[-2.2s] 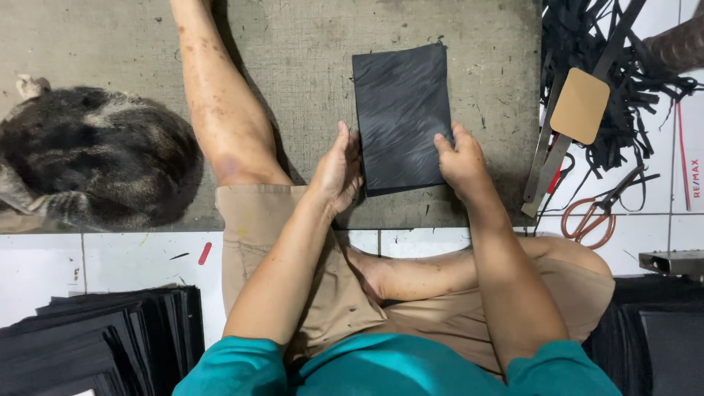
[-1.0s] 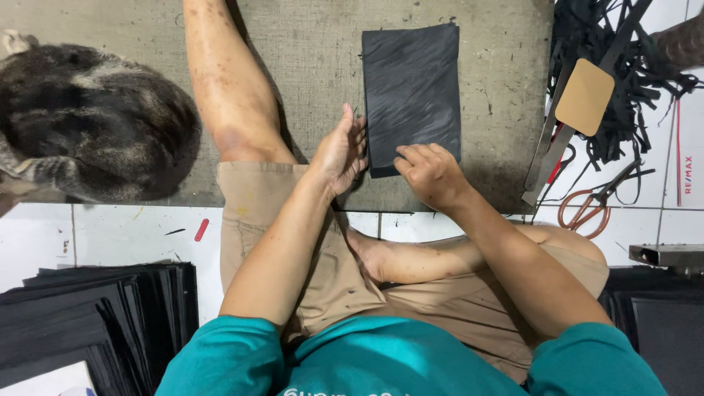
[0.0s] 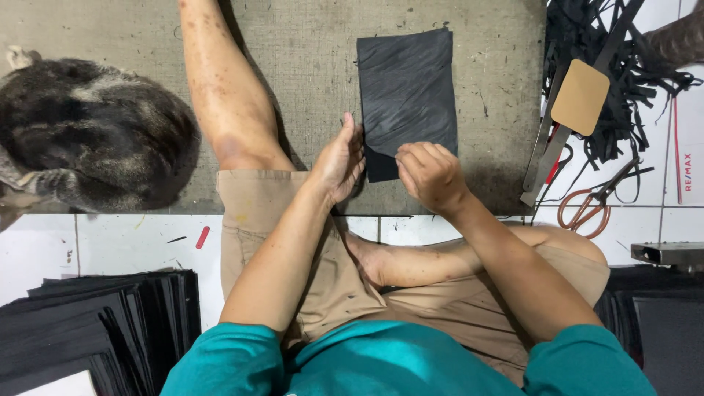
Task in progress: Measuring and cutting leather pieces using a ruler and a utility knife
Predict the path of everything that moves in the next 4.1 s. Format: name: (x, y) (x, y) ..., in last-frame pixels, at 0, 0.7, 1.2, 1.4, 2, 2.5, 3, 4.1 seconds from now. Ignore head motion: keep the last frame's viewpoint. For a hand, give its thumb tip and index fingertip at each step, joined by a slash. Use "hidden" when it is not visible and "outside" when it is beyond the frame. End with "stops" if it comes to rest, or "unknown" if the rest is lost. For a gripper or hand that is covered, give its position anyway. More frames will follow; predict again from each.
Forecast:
stack of black leather pieces: (407, 102) (421, 109) stops
long steel ruler: (600, 68) (600, 68) (600, 68) (607, 58) (636, 62) (547, 77) (438, 77) (437, 71)
left hand: (343, 108)/(357, 125) (347, 108)/(359, 123) (357, 109)/(363, 119) (361, 113)/(362, 118) (364, 118)/(363, 118) (419, 140)/(422, 99) (416, 138)/(415, 97) (413, 138)/(413, 97)
right hand: (397, 160)/(400, 160) (424, 143)/(428, 125) (515, 142)/(543, 126) (532, 159)/(552, 158) (578, 171)/(601, 164) (458, 200)/(501, 180) (419, 205)/(444, 175) (424, 201)/(449, 172)

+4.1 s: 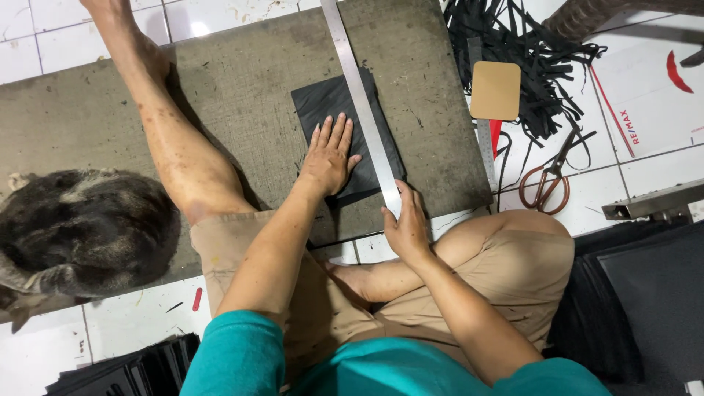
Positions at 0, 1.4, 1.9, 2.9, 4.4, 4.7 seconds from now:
long steel ruler: (359, 97) (365, 121) stops
tan rounded card template: (495, 90) (501, 70) (333, 176) (369, 187) (364, 165) (367, 167)
short steel ruler: (482, 121) (482, 121) (482, 121) (420, 172) (438, 164) (437, 165)
left hand: (359, 158)/(348, 123) (304, 177)/(294, 158) (316, 179)/(309, 168) (299, 187)/(345, 178) (345, 180)/(339, 173) (351, 177)/(344, 173)
right hand: (383, 211)/(396, 180) (525, 84)/(526, 76) (389, 133)/(389, 119) (461, 161)/(471, 161) (457, 151)/(472, 157) (455, 152)/(471, 158)

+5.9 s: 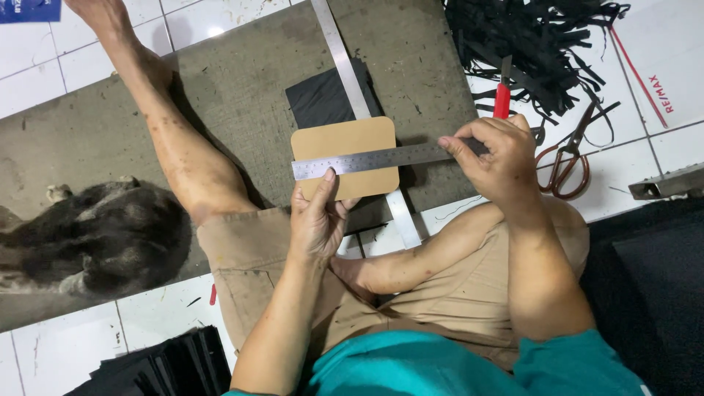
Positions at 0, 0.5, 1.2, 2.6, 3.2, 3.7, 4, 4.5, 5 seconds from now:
long steel ruler: (360, 110) (360, 110) (360, 110) (360, 110) (360, 110) (360, 110) (360, 110) (360, 110) (355, 128)
tan rounded card template: (345, 160) (343, 161) (344, 164) (430, 116) (439, 125) stops
short steel ruler: (418, 153) (414, 155) (412, 156) (466, 74) (397, 155) stops
left hand: (330, 173)/(323, 169) (327, 175)/(321, 171) (328, 176)/(321, 170) (410, 126)/(398, 115) (319, 197)/(304, 187) (312, 196)/(307, 188) (313, 196)/(309, 186) (347, 184)/(323, 153) (382, 204)/(352, 127)
right hand: (439, 140)/(457, 145) (434, 141)/(452, 146) (428, 145)/(447, 149) (498, 105)/(495, 116) (419, 143)/(430, 145) (404, 140)/(417, 138) stops

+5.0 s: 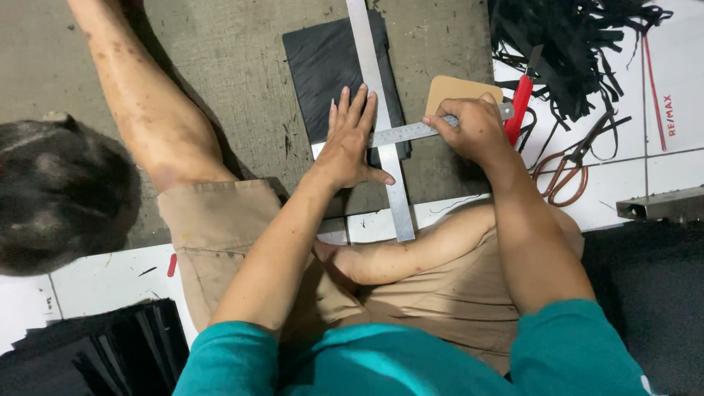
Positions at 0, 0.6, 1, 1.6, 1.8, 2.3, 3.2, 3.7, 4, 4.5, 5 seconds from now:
short steel ruler: (414, 131) (412, 132) (412, 132) (412, 133) (412, 132) (411, 132) (410, 132) (411, 132) (411, 132) (522, 81) (401, 27)
right hand: (427, 123)/(439, 123) (424, 122)/(435, 124) (424, 122)/(436, 124) (424, 121)/(437, 125) (425, 121)/(438, 124) (425, 122)/(436, 123) (423, 122)/(436, 124) (424, 121)/(436, 125) (423, 122)/(438, 126) (543, 68)/(562, 73) (416, 14)/(429, 17)

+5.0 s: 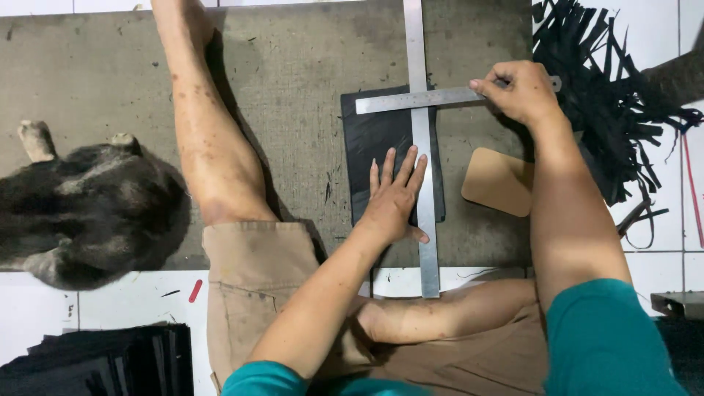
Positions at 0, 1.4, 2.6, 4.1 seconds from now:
short steel ruler: (459, 95) (445, 93) stops
left hand: (418, 242)/(422, 157) (419, 244)/(436, 166) stops
right hand: (477, 86)/(488, 90) (459, 84)/(474, 90) stops

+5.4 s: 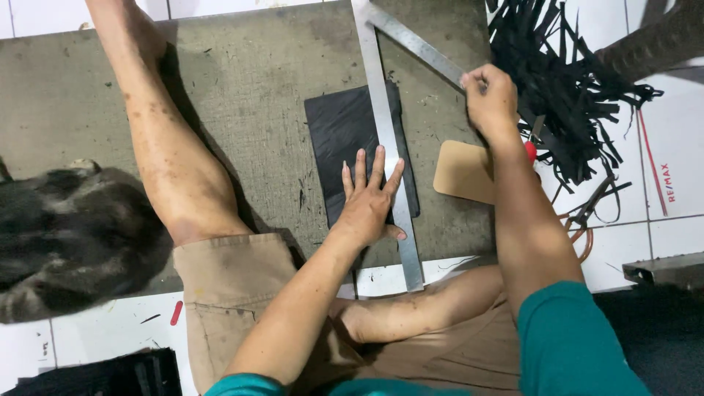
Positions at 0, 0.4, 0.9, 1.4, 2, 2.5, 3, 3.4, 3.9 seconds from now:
short steel ruler: (435, 58) (447, 85) stops
red utility knife: (530, 152) (530, 152) (530, 152) (530, 152) (530, 152) (530, 152) (530, 152) (523, 165) (523, 135)
left hand: (397, 240)/(399, 162) (397, 240)/(388, 160) (401, 241)/(381, 163) (328, 192)/(317, 171) (323, 198)/(319, 191) (395, 197)/(382, 117) (393, 202)/(382, 120) stops
right hand: (468, 80)/(471, 84) (420, 140)/(404, 115) (391, 164)/(381, 141) (386, 169)/(383, 139) (386, 165)/(381, 131) (392, 164)/(389, 138) (404, 168)/(399, 143) (511, 168)/(532, 163) (514, 160)/(520, 143)

